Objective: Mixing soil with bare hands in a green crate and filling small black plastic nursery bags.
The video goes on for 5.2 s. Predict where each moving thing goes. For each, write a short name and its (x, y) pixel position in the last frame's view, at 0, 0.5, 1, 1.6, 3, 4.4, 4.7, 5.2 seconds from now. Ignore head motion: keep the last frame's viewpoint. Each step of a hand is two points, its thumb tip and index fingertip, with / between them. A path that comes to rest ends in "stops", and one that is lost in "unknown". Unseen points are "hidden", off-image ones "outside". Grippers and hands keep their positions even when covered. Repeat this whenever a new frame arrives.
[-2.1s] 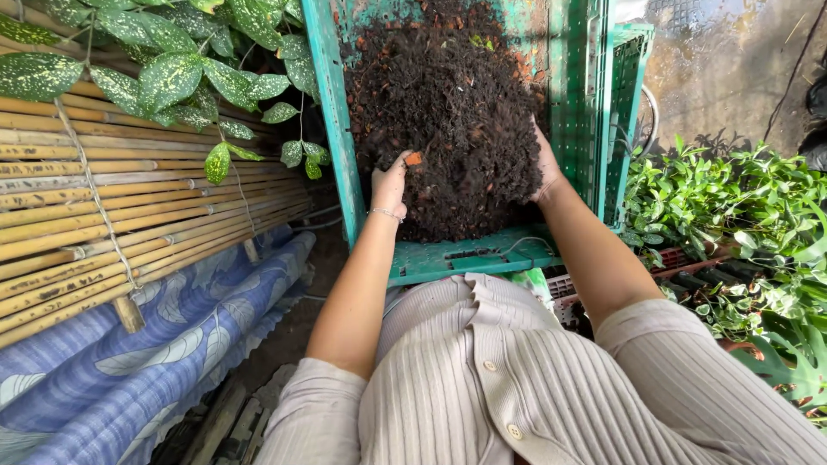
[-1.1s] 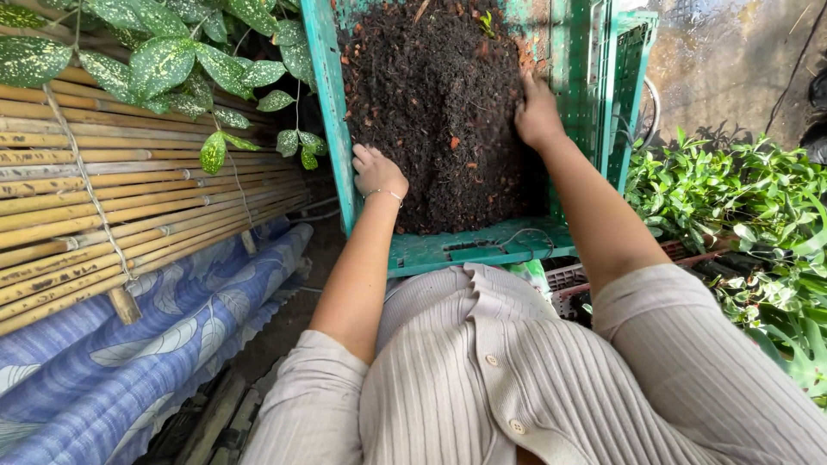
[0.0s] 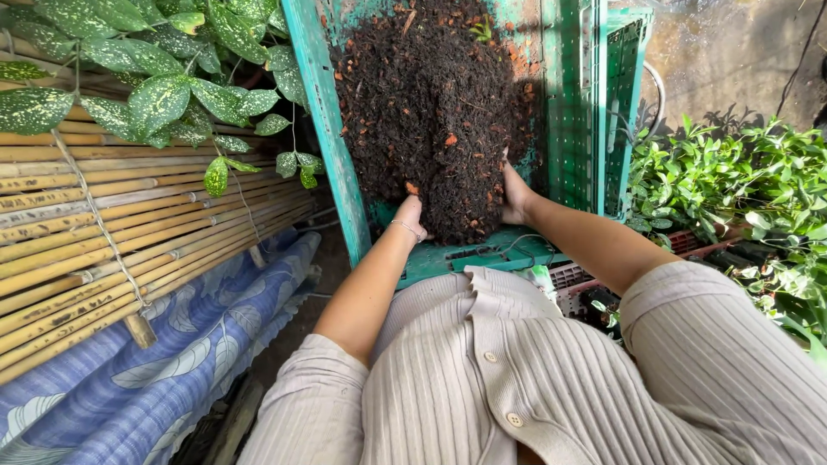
dark potting soil mix: (439, 123) (441, 130) (447, 126) (441, 125) (441, 115) (435, 112) (435, 110) (439, 105)
left hand: (427, 189)/(443, 194) (420, 173)/(439, 175) (415, 137)/(389, 130) (432, 227)/(395, 207) (452, 223)/(447, 197) (435, 175)/(417, 95) (429, 178)/(415, 98) (423, 146)/(403, 84)
right hand: (500, 150)/(465, 173) (505, 146)/(469, 166) (529, 108)/(489, 120) (526, 146)/(542, 127) (500, 140)/(472, 163) (423, 80)/(414, 53) (434, 93)/(434, 76) (456, 15)/(457, 8)

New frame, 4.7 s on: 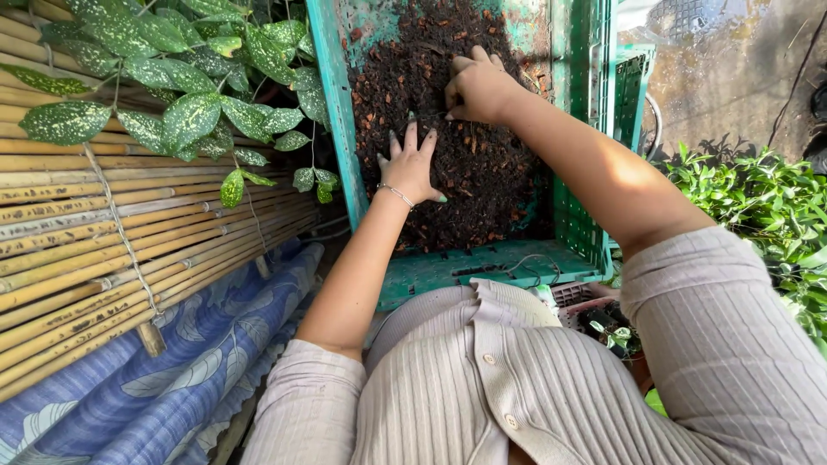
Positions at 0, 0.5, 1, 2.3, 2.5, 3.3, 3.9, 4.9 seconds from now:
dark potting soil mix: (452, 139) (457, 136) (466, 114) (452, 100) (448, 85) (447, 112) (445, 91) (462, 119)
left hand: (444, 204)/(434, 128) (440, 175)/(423, 114) (406, 28)/(367, 17) (460, 76)/(449, 39) (472, 164)/(461, 91) (424, 160)/(440, 122) (442, 141)/(432, 70) (403, 30)/(373, 15)
right hand: (452, 123)/(452, 107) (482, 59)/(482, 51) unknown

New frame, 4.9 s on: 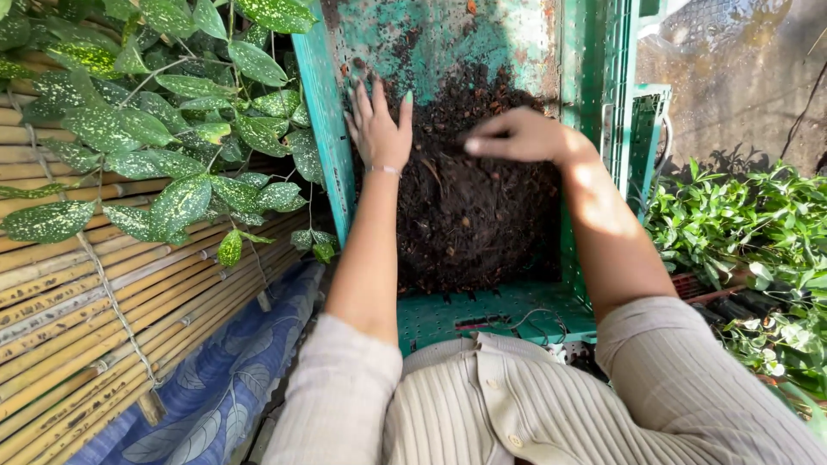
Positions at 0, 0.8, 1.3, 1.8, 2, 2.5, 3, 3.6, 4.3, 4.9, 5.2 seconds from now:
dark potting soil mix: (472, 194) (471, 187) (471, 181) (481, 206) (475, 211) (458, 180) (462, 179) (470, 191) (473, 225) (460, 182) (457, 177)
left hand: (408, 99)/(375, 80) (422, 135)/(402, 127) (457, 148)/(426, 110) (474, 214)/(463, 164) (467, 216)/(446, 160) (413, 189)/(376, 185) (410, 169)/(385, 181) (438, 186)/(433, 174) (484, 218)/(471, 180) (417, 207)/(373, 209) (417, 212)/(381, 215)
right hand: (473, 162)/(465, 151) (548, 113)/(511, 123) (539, 117)/(494, 110) (540, 186)/(550, 127) (530, 223)/(517, 167) (526, 184)/(538, 171) (548, 172)/(526, 180) (530, 173)/(506, 162) (498, 213)/(500, 186) (526, 185)/(549, 178) (528, 218)/(532, 223)

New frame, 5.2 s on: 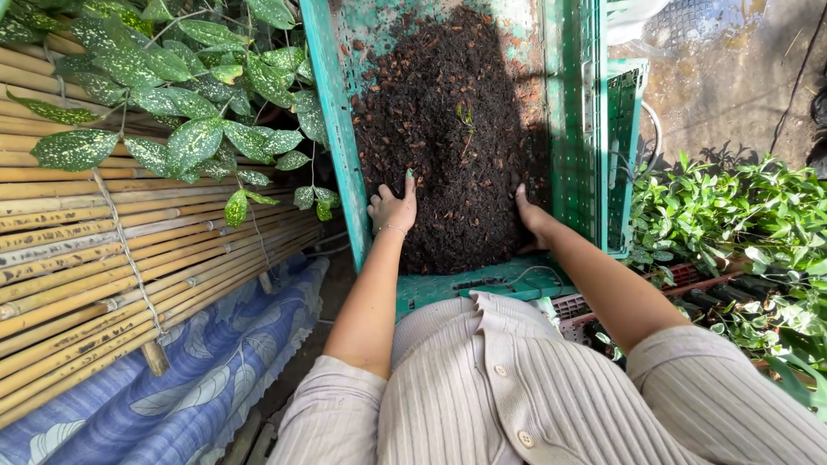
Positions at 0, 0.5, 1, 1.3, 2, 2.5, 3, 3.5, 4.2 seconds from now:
dark potting soil mix: (450, 149) (453, 151) (461, 155) (469, 156) (449, 149) (449, 143) (445, 144) (451, 151) (450, 150)
left hand: (412, 177)/(379, 186) (420, 184)/(413, 185) (426, 175)/(420, 160) (430, 152)/(410, 130) (441, 259)/(396, 230) (452, 277)/(398, 234) (454, 263)/(405, 226) (444, 256)/(410, 196) (463, 180)/(440, 91)
right hand: (517, 186)/(523, 197) (494, 165)/(466, 179) (520, 138)/(481, 147) (539, 126)/(497, 130) (517, 199)/(533, 186) (495, 206)/(489, 227) (473, 197)/(445, 221) (495, 180)/(466, 200) (464, 131)/(464, 113)

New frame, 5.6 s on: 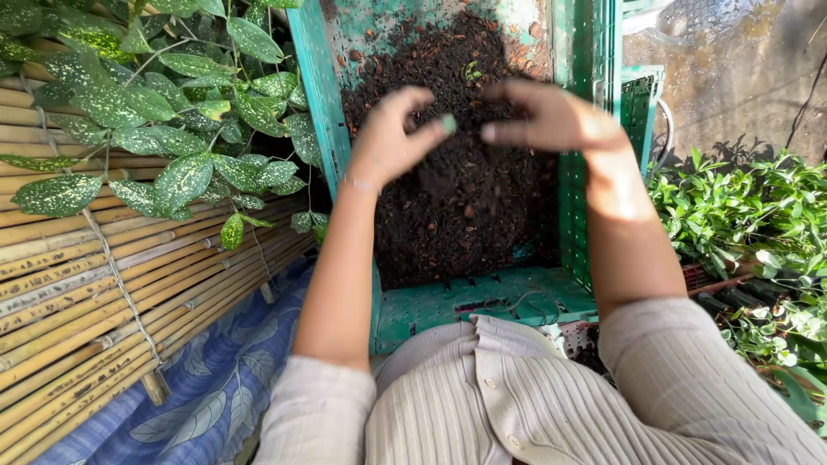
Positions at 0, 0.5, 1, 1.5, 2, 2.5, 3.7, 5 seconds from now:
dark potting soil mix: (455, 161) (451, 150) (455, 159) (456, 144) (456, 143) (451, 157) (456, 172) (477, 149)
left hand: (449, 124)/(427, 93) (393, 59)/(350, 33) (404, 62)/(411, 61) (450, 88)/(428, 63) (409, 71)/(401, 62) (392, 123)/(359, 107) (397, 114)/(377, 125) (448, 100)/(422, 69)
right hand: (489, 130)/(487, 92) (475, 27)/outside (486, 39)/(456, 67) (504, 73)/(480, 97) (504, 28)/(477, 48) (395, 74)/(392, 40) (507, 89)/(512, 102) (543, 127)/(524, 93)

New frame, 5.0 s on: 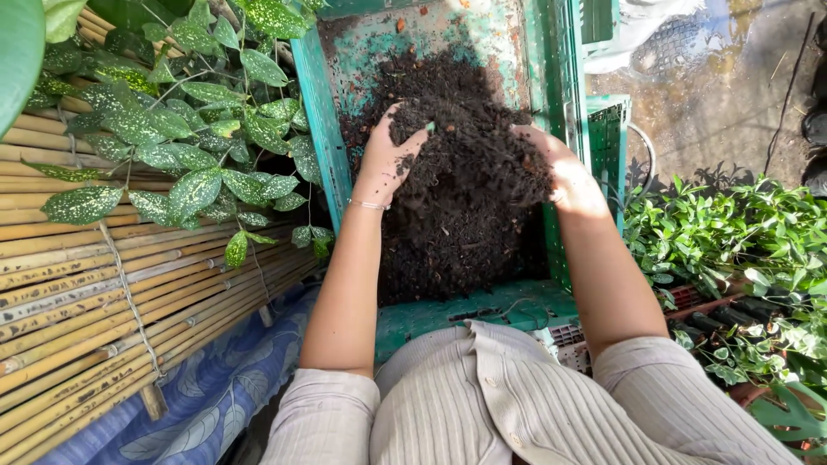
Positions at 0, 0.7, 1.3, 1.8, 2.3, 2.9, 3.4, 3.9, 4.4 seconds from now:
dark potting soil mix: (459, 174) (446, 186) (446, 185) (451, 185) (464, 189) (446, 186) (444, 176) (441, 183) (445, 191)
left hand: (430, 132)/(407, 106) (397, 180)/(370, 187) (404, 178)/(385, 192) (414, 186)/(419, 187) (418, 171)/(413, 152) (399, 180)/(369, 184) (412, 229)/(383, 236) (433, 236)/(393, 241) (448, 224)/(414, 199)
right hand: (516, 152)/(499, 124) (510, 165)/(521, 164) (513, 164)/(499, 182) (511, 167)/(477, 167) (526, 157)/(502, 146) (515, 166)/(520, 158) (521, 210)/(523, 227) (489, 221)/(460, 242) (504, 204)/(472, 215)

